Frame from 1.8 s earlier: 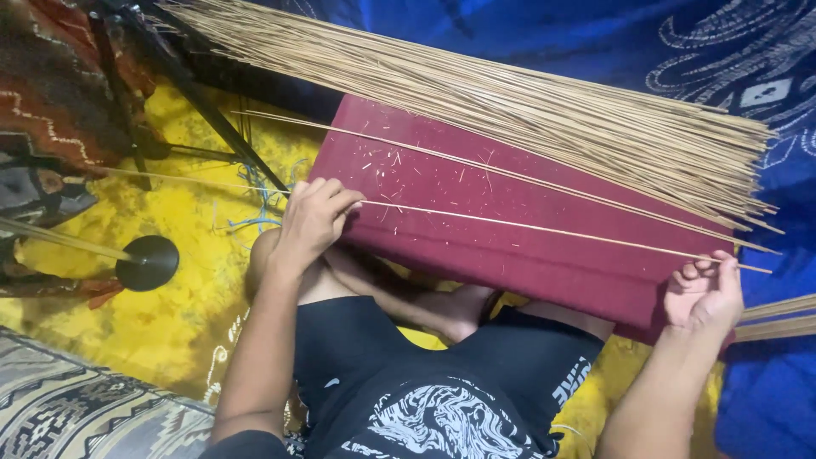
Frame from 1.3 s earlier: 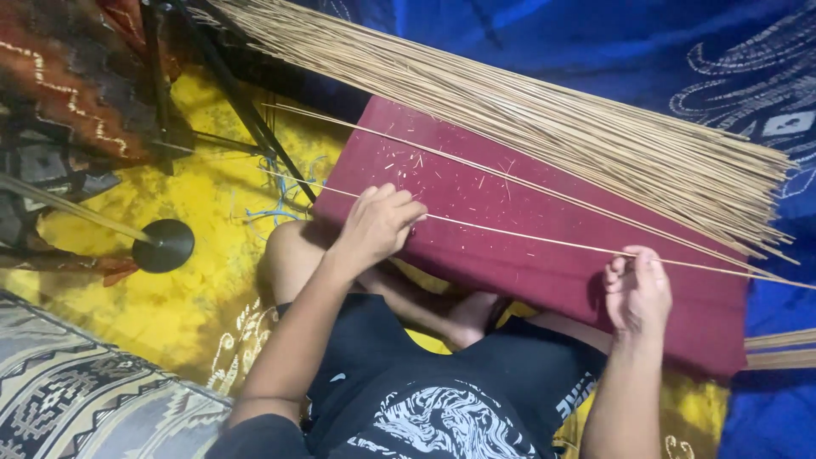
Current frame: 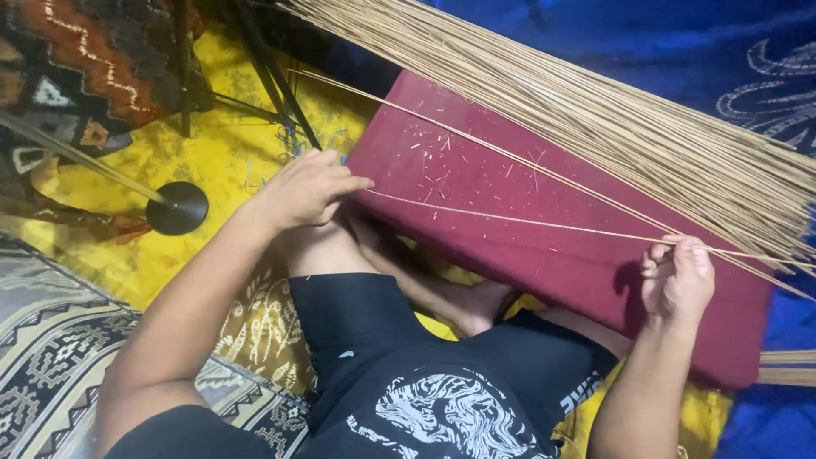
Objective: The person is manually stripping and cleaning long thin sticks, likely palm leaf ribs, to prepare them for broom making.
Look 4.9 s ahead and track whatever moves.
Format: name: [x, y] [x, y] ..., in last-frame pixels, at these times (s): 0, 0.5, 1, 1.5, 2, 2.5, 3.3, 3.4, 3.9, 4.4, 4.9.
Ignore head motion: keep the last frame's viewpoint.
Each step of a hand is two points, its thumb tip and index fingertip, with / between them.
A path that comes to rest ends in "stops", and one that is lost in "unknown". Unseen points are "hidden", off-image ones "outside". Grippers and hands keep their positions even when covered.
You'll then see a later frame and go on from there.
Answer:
thin palm rib stick: [510, 219] [516, 199] [552, 178] [549, 173] hidden hidden hidden hidden hidden hidden hidden
small bunch of palm rib sticks: [548, 172] [548, 172] [548, 172] [548, 172] [557, 187] [548, 189] [551, 169] [538, 176] [494, 177] [463, 164] [457, 160]
left hand: [336, 195]/[368, 180] [287, 131]/[296, 123] [330, 90]/[341, 83] [326, 91]/[348, 81] [320, 98]/[355, 88] [345, 94]/[363, 87] [379, 92]/[393, 71] [331, 86]/[356, 72] [401, 135]/[411, 121] [418, 143]/[407, 144] [420, 141]/[410, 142]
right hand: [690, 238]/[674, 240] [754, 282]/[748, 278] [777, 296]/[773, 290] [756, 305]/[759, 296] [673, 250]/[688, 219] [667, 240]/[674, 239] [697, 257]/[690, 243] [681, 257]/[672, 239] [612, 232]/[602, 225] [666, 250]/[666, 248] [734, 285]/[746, 279]

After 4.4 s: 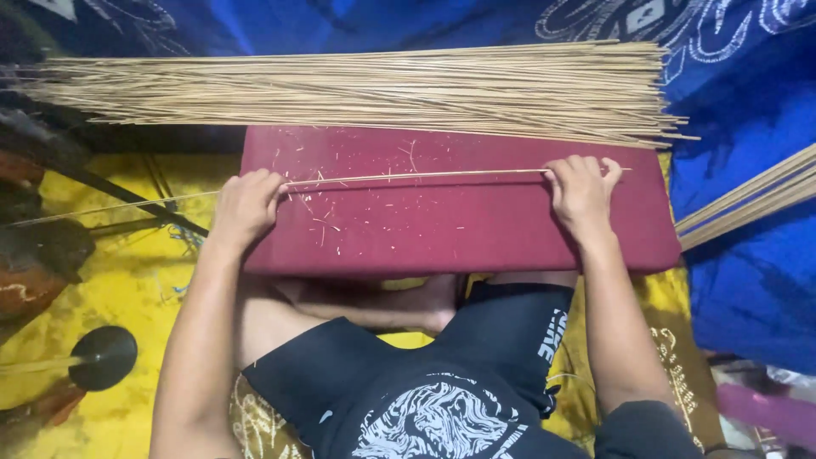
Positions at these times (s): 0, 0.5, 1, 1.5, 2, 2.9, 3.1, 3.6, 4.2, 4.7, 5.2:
small bunch of palm rib sticks: [351, 180] [344, 179] [346, 176] [343, 176] [351, 174] [352, 177] [358, 181] [425, 175] [458, 145] [434, 162] [358, 176]
left hand: [285, 188]/[278, 194] [286, 186]/[279, 190] [288, 184]/[284, 184] [286, 185]/[284, 184] [295, 183]/[292, 182] [319, 185]/[314, 185] [320, 187]/[314, 188] [399, 181]/[399, 173] [436, 157]/[440, 147] [415, 170]/[407, 162] [322, 180]/[317, 178]
right hand: [547, 172]/[547, 170] [617, 172]/[623, 162] [619, 162]/[617, 152] [625, 163]/[628, 146] [617, 165]/[620, 148] [633, 166]/[642, 153] [644, 163]/[648, 156] [733, 170]/[737, 169] [762, 194]/[758, 193] [766, 191]/[762, 186] [674, 170]/[674, 175]

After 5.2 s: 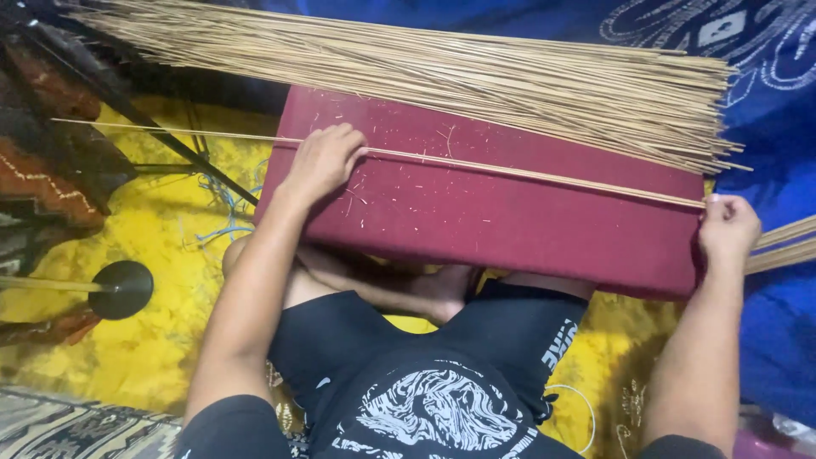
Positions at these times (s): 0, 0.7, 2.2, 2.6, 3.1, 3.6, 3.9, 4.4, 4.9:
small bunch of palm rib sticks: [395, 153] [405, 158] [408, 167] [403, 167] [399, 169] [404, 178] stops
left hand: [364, 150]/[359, 147] [360, 160]/[368, 151] [385, 165]/[383, 160] [353, 164]/[358, 158] [352, 143]/[351, 143] [418, 95]/[426, 70] [418, 91]/[424, 70] [413, 92]/[419, 70] [416, 90]/[418, 85]
right hand: [715, 198]/[714, 203] [680, 209]/[684, 176] [658, 212]/[659, 200] [646, 211]/[645, 201] [641, 199]/[636, 184] [564, 109]/[566, 83] [542, 103]/[544, 79] [543, 106]/[547, 88] [522, 117]/[527, 98]

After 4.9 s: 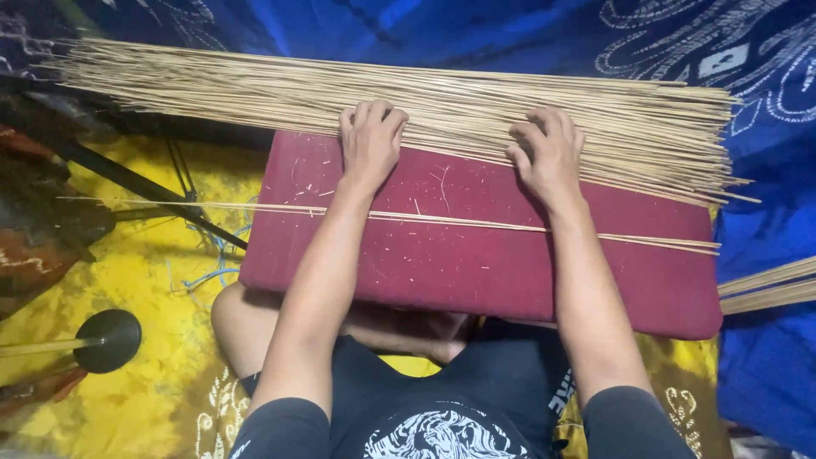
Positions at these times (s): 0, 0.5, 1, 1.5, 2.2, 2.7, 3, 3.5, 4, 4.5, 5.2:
left hand: [402, 125]/[404, 120] [411, 135]/[415, 120] [403, 117]/[407, 106] [398, 118]/[402, 114] [411, 138]/[411, 134] [412, 138]/[411, 135] [412, 139]/[412, 135] [412, 137]/[411, 134] [411, 134]/[412, 130] [413, 120]/[414, 103] [417, 120]/[418, 116]
right hand: [508, 149]/[511, 131] [507, 149]/[512, 134] [520, 134]/[517, 129] [520, 132]/[523, 134] [507, 146]/[509, 140] [515, 140]/[512, 129] [522, 135]/[520, 133] [534, 127]/[527, 127] [537, 126]/[525, 129] [534, 130]/[522, 130] [532, 146]/[531, 142]

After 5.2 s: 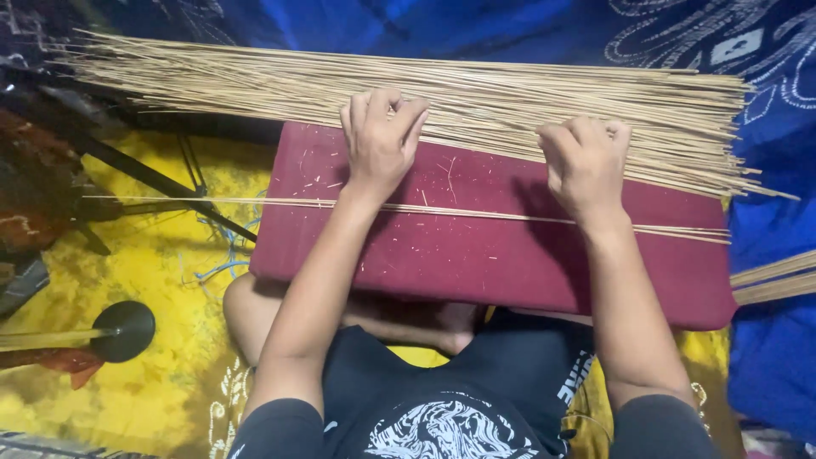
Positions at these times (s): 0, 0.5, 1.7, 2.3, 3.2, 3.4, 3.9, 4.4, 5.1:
thin palm rib stick: hidden [399, 198] [399, 224] [397, 228] [381, 216] [382, 207] [383, 208] [385, 206] [374, 207]
left hand: [424, 111]/[426, 106] [396, 216]/[392, 205] [412, 233]/[411, 233] [406, 240]/[399, 234] [406, 229]/[411, 222] [405, 214]/[410, 209] [399, 221]/[404, 217] [252, 199]/[258, 195] [396, 211]/[402, 210]
right hand: [541, 136]/[540, 131] [494, 251]/[479, 237] [472, 266]/[457, 253] [462, 272]/[448, 259] [479, 250]/[464, 238] [477, 225]/[462, 217] [472, 231]/[460, 218] stops

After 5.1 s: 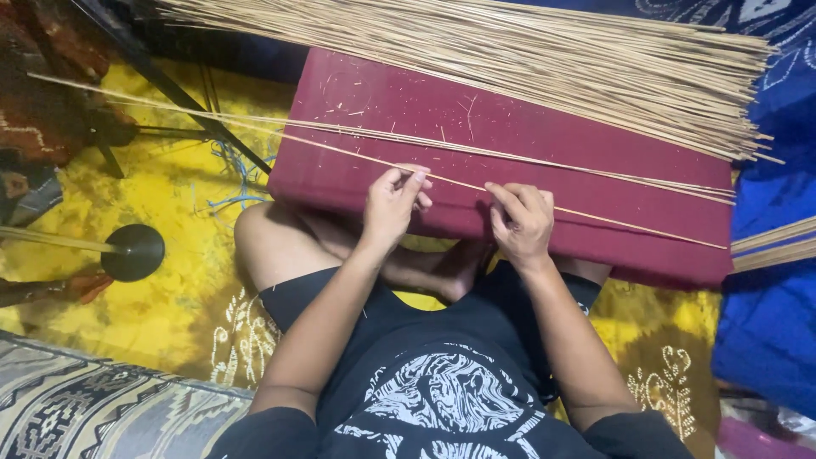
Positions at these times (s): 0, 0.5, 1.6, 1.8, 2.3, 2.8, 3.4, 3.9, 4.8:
left hand: [421, 173]/[425, 173] [407, 173]/[410, 164] [431, 175]/[442, 178] [432, 177]/[443, 178] [431, 181]/[437, 175] [430, 183]/[432, 179] [433, 183]/[433, 179] [430, 181]/[433, 179] [433, 189]/[436, 180]

